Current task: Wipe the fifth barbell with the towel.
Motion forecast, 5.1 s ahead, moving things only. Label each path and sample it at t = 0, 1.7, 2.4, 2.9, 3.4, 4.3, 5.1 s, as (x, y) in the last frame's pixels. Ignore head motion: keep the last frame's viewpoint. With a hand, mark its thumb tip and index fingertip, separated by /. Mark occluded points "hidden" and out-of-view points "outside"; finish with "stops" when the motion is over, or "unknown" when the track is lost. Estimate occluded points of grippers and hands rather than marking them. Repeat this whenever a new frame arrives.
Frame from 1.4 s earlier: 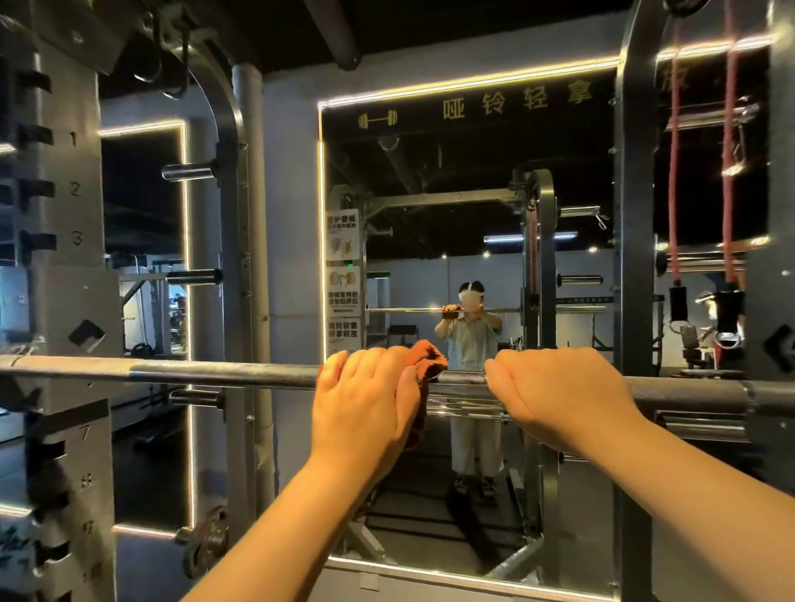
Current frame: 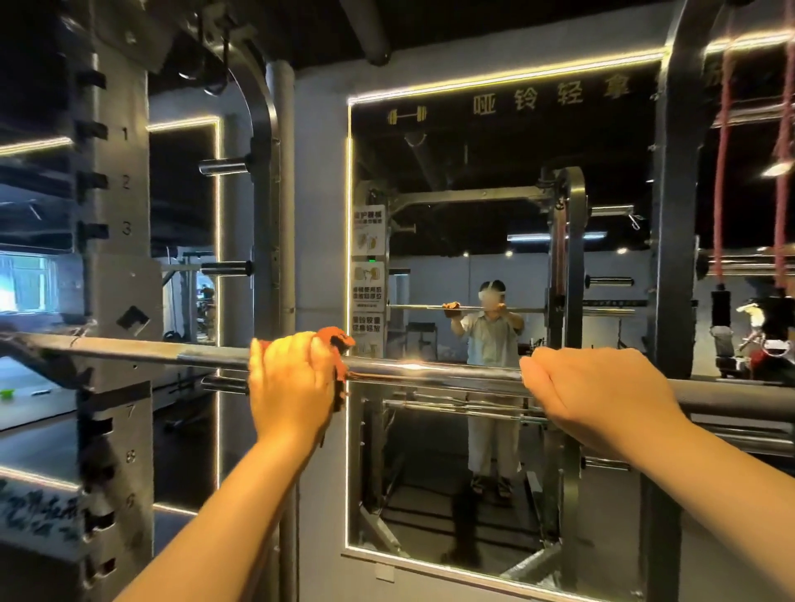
orange towel: (328, 350) (310, 351) (239, 343) (217, 347) (119, 363) (70, 341) (129, 343)
left hand: (313, 341)/(320, 363) (308, 345)/(315, 349) (227, 340)/(246, 341) (214, 342)/(233, 344) (179, 354)/(193, 336) (121, 327)/(142, 338) (150, 358)/(167, 331)
right hand: (526, 363)/(541, 383) (283, 364)/(296, 338) (347, 369)/(321, 319) (292, 356)/(291, 335) (254, 363)/(255, 347) (186, 353)/(183, 330) (175, 341)/(201, 339)

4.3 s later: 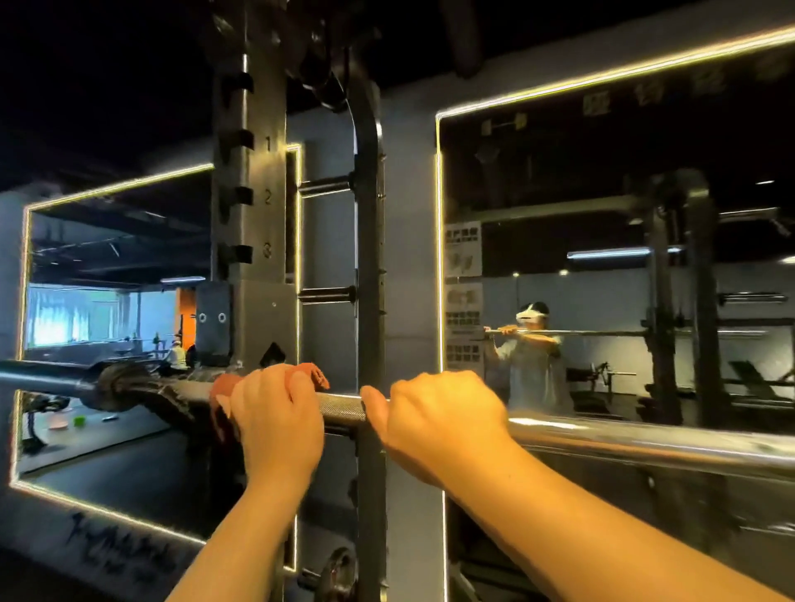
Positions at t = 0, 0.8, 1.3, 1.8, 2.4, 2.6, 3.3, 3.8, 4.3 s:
orange towel: (238, 395) (320, 399) (297, 398) (294, 398) (391, 404) (430, 454) outside hidden hidden
left hand: (295, 375)/(315, 388) (353, 422)/(362, 381) (332, 414)/(338, 388) (309, 432)/(310, 387) (421, 456)/(417, 401) (454, 523)/(463, 466) outside unknown
right hand: (389, 413)/(371, 378) (386, 397)/(405, 392) (390, 401)/(412, 399) (376, 405)/(405, 406) (453, 446)/(464, 397) (487, 527)/(476, 420) outside unknown

